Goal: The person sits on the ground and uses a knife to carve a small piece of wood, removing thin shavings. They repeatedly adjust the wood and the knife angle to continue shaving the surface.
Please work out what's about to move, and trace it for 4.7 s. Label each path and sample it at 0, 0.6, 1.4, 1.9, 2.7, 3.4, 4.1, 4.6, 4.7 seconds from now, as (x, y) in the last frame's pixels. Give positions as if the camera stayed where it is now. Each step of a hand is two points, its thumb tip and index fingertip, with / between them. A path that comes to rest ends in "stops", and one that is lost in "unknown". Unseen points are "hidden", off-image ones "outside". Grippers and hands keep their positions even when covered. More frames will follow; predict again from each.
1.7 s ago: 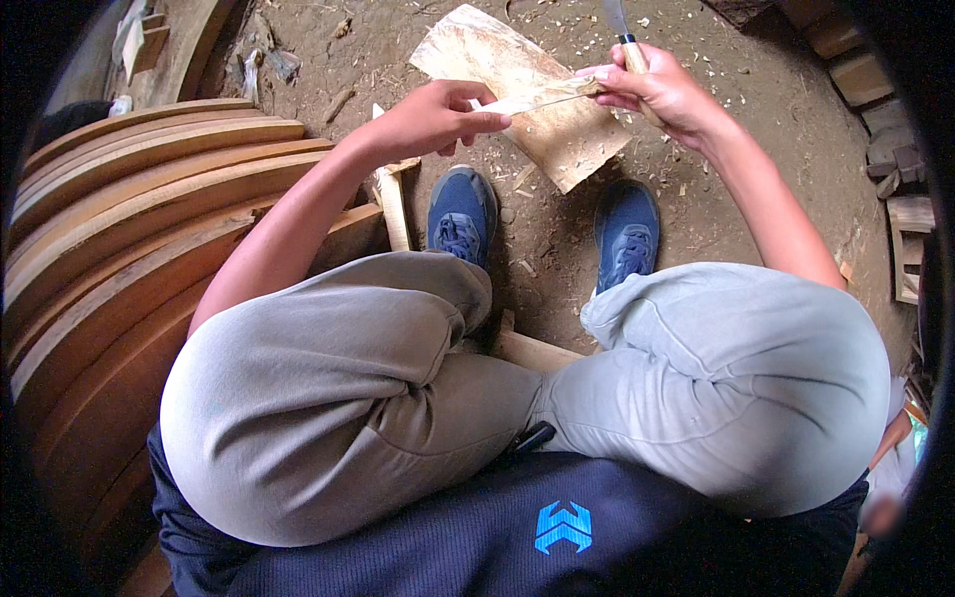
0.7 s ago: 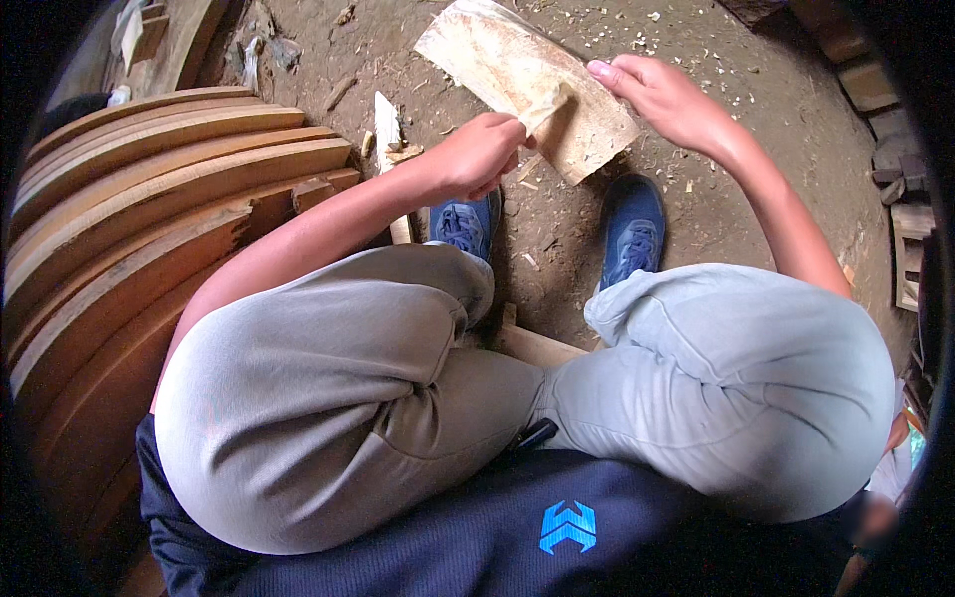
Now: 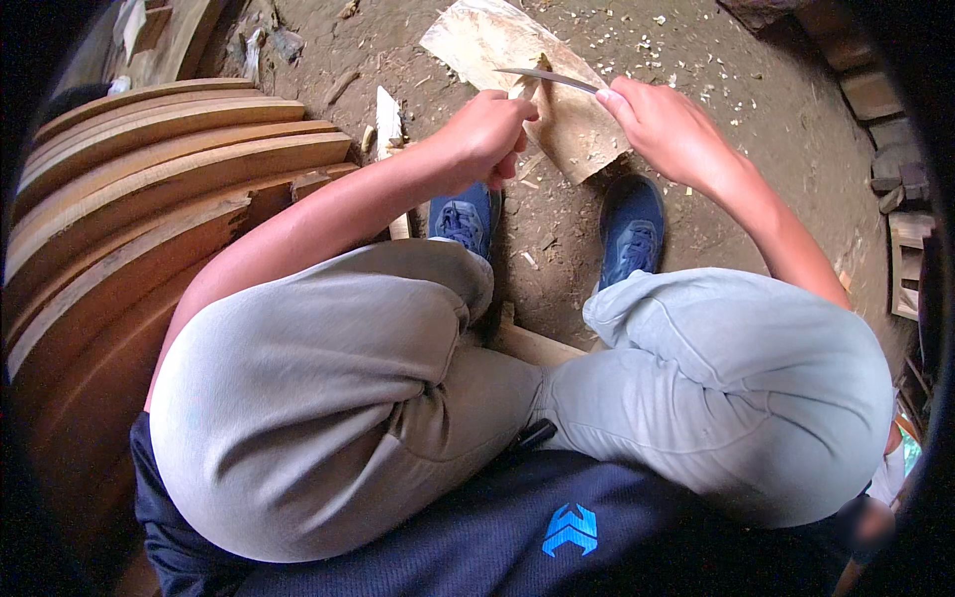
knife with wooden handle: (592, 90) (607, 92) (590, 76) (585, 60) (586, 69) (567, 57) (584, 77) (570, 65) (568, 65)
small pale wooden stick: (519, 100) (530, 95) (526, 96) (525, 87) (526, 92) (527, 87) (529, 91) (521, 81) (520, 80)
left hand: (534, 105)/(528, 134) (549, 97)/(542, 130) (546, 102)/(547, 133) (541, 98)/(540, 133) (535, 91)/(532, 129) (541, 93)/(545, 122) (544, 103)/(544, 127) (535, 82)/(541, 117) (532, 82)/(539, 115)
right hand: (610, 95)/(627, 109) (618, 103)/(640, 112) (633, 93)/(638, 98) (626, 82)/(633, 85) (640, 101)/(635, 92) (603, 76)/(617, 74) (604, 87)/(632, 89) (619, 96)/(614, 79) (620, 95)/(614, 79)

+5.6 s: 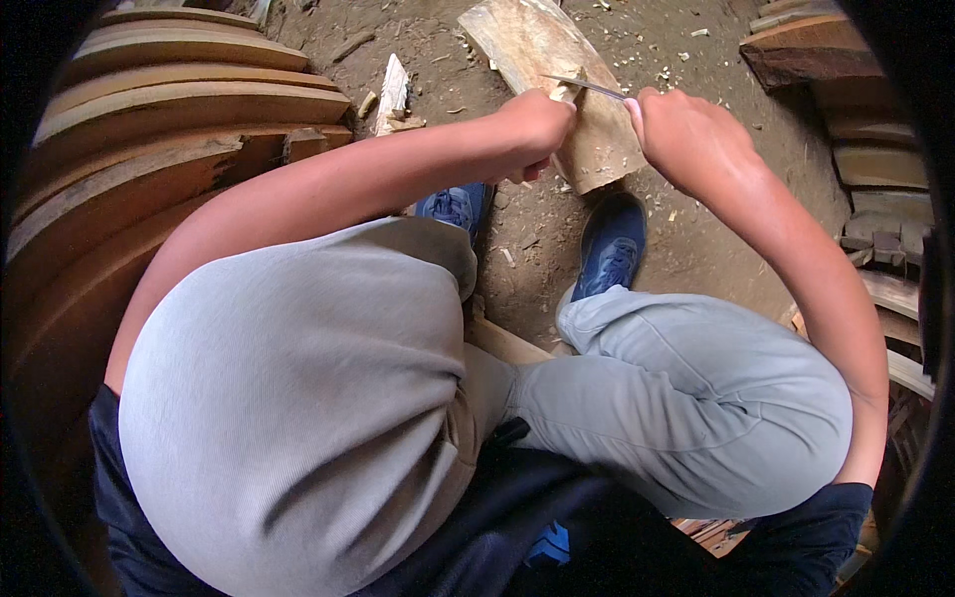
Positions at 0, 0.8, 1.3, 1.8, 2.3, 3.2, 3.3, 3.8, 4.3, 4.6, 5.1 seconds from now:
knife with wooden handle: (621, 99) (606, 86) (599, 82) (617, 102) (620, 116) (598, 97) (602, 98) (612, 113) (617, 106) stops
small pale wooden stick: (561, 99) (558, 88) (561, 92) (549, 97) stops
left hand: (572, 112)/(562, 135) (573, 102)/(566, 122) (571, 108)/(563, 129) (562, 107)/(548, 125) (557, 112)/(538, 126) (558, 111)/(529, 121) (557, 110)/(530, 122) (556, 112)/(532, 126) (553, 111)/(529, 125) (551, 111)/(529, 124) (552, 111)/(527, 117)
right hand: (635, 105)/(658, 121) (642, 123)/(640, 108) (613, 91)/(627, 110) (628, 101)/(645, 136) (628, 110)/(657, 152) (609, 96)/(629, 137) (611, 95)/(628, 133) (618, 106)/(644, 147) (627, 103)/(627, 113) (624, 114)/(625, 118) (643, 117)/(639, 114)

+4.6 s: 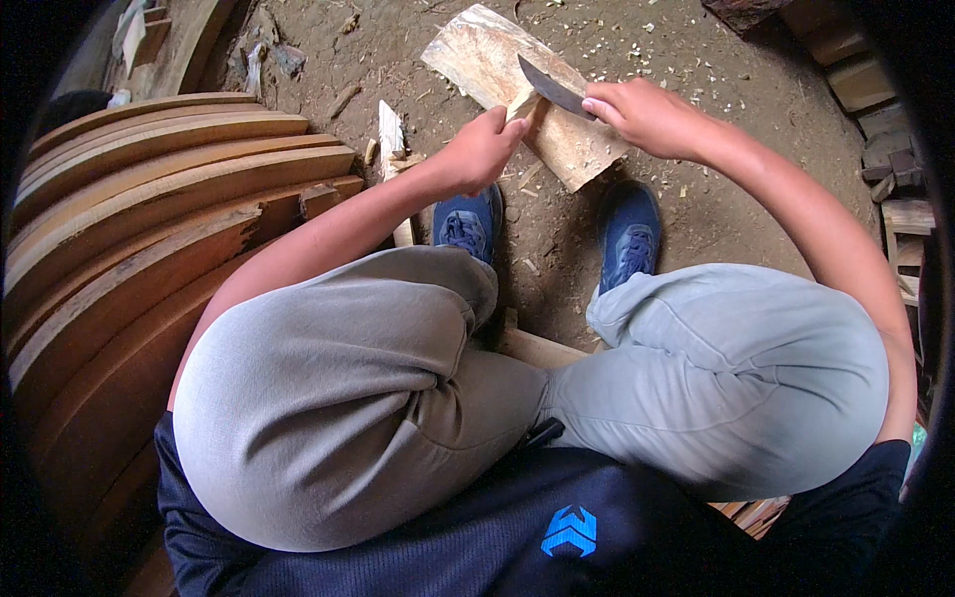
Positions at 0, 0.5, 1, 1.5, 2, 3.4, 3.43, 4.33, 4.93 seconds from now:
knife with wooden handle: (582, 106) (580, 99) (563, 90) (581, 102) (551, 102) (588, 76) (589, 74) (593, 106) (594, 100)
left hand: (527, 121)/(512, 138) (527, 121)/(509, 132) (529, 118)/(510, 134) (524, 117)/(509, 131) (525, 119)/(507, 132) (509, 108)/(510, 142) (510, 107)/(511, 143) (525, 101)/(527, 136) (532, 98)/(548, 144)
right hand: (591, 104)/(597, 108) (608, 102)/(608, 100) (571, 87)/(585, 97) (592, 102)/(608, 104) (553, 94)/(572, 112) (594, 80)/(615, 83) (595, 77)/(618, 85) (602, 106)/(628, 129) (625, 118)/(628, 120)

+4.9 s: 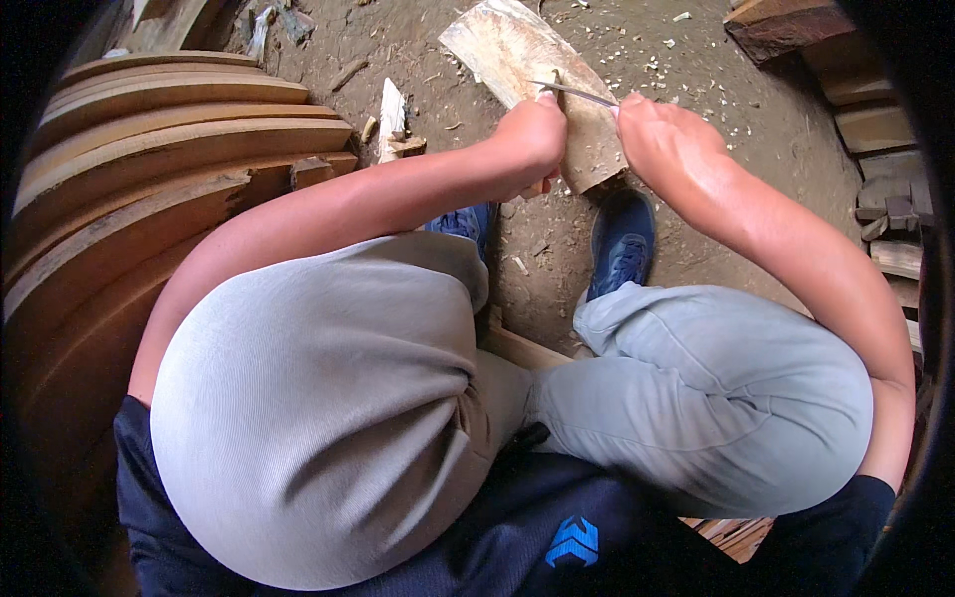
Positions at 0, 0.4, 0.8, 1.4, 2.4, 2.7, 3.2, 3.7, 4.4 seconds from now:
small pale wooden stick: (546, 100) (545, 99) (542, 99) (544, 100) (533, 86) (535, 86) (528, 85) (527, 107) (517, 120)
left hand: (547, 94)/(557, 142) (545, 91)/(559, 142) (546, 93)/(548, 137) (551, 94)/(551, 142) (535, 81)/(544, 128) (535, 81)/(548, 127) (534, 82)/(539, 128) (537, 123)/(525, 132) (525, 139)/(514, 145)
right hand: (639, 127)/(641, 129) (635, 131)/(640, 120) (628, 123)/(642, 136) (642, 132)/(643, 134) (633, 118)/(639, 123) (629, 116)/(634, 119) (603, 97)/(631, 116) (610, 103)/(626, 113) (612, 118)/(624, 119)

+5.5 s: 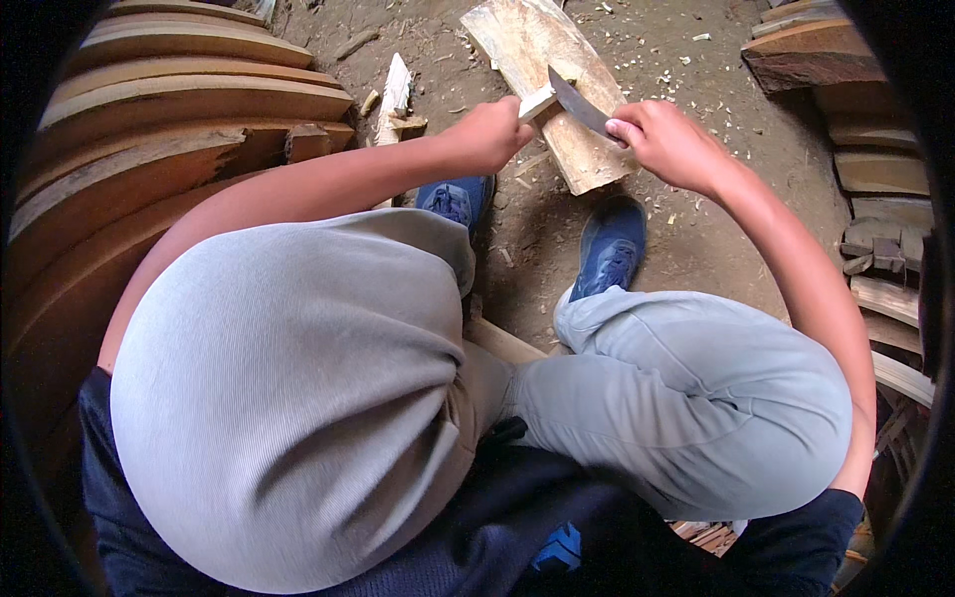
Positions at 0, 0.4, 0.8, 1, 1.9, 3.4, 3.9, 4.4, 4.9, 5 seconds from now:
knife with wooden handle: (606, 125) (618, 105) (614, 120) (612, 122) (614, 115) (604, 119) (608, 114) (602, 116) (622, 114) (629, 116)
small pale wooden stick: (530, 107) (530, 107) (528, 107) (527, 107) (528, 106) (522, 102) (523, 105) (526, 101) (542, 116) (548, 118)
left hand: (530, 130)/(507, 124) (530, 131)/(510, 125) (530, 129)/(513, 128) (531, 128)/(512, 126) (525, 127)/(501, 121) (517, 123)/(498, 116) (522, 125)/(499, 120) (518, 122)/(497, 114) (553, 130)/(538, 147) (563, 130)/(549, 152)
right hand: (615, 124)/(622, 134) (626, 110)/(629, 117) (627, 124)/(633, 128) (628, 124)/(634, 131) (635, 116)/(642, 120) (613, 116)/(636, 142) (624, 119)/(633, 123) (607, 117)/(621, 142) (639, 130)/(628, 104) (644, 136)/(625, 101)

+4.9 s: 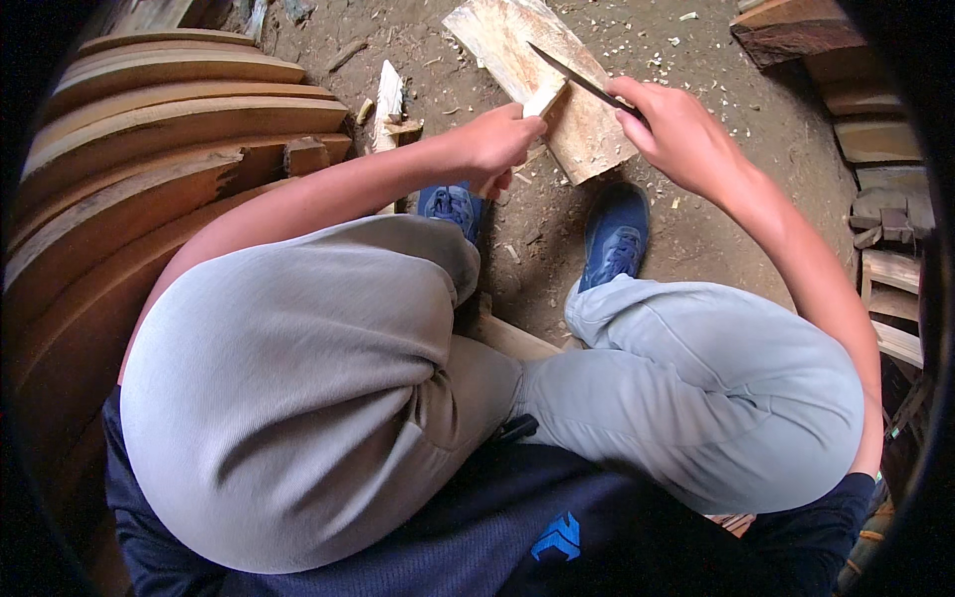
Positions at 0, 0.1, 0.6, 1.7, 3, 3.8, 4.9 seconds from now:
knife with wooden handle: (612, 100) (619, 102) (608, 114) (615, 99) (593, 82) (593, 103) (603, 75)
small pale wooden stick: (533, 109) (539, 111) (547, 98) (555, 96) (536, 78) (526, 81) (508, 76)
left hand: (545, 122)/(532, 141) (554, 121)/(543, 144) (560, 106)/(552, 134) (560, 99)/(548, 127) (545, 81)/(533, 104) (538, 93)/(525, 112) (513, 83)/(501, 105)
right hand: (630, 115)/(618, 90) (635, 121)/(613, 87) (644, 151)/(609, 115) (638, 142)/(617, 95) (621, 127)/(584, 77) (608, 116)/(598, 103) (617, 77)/(590, 64)

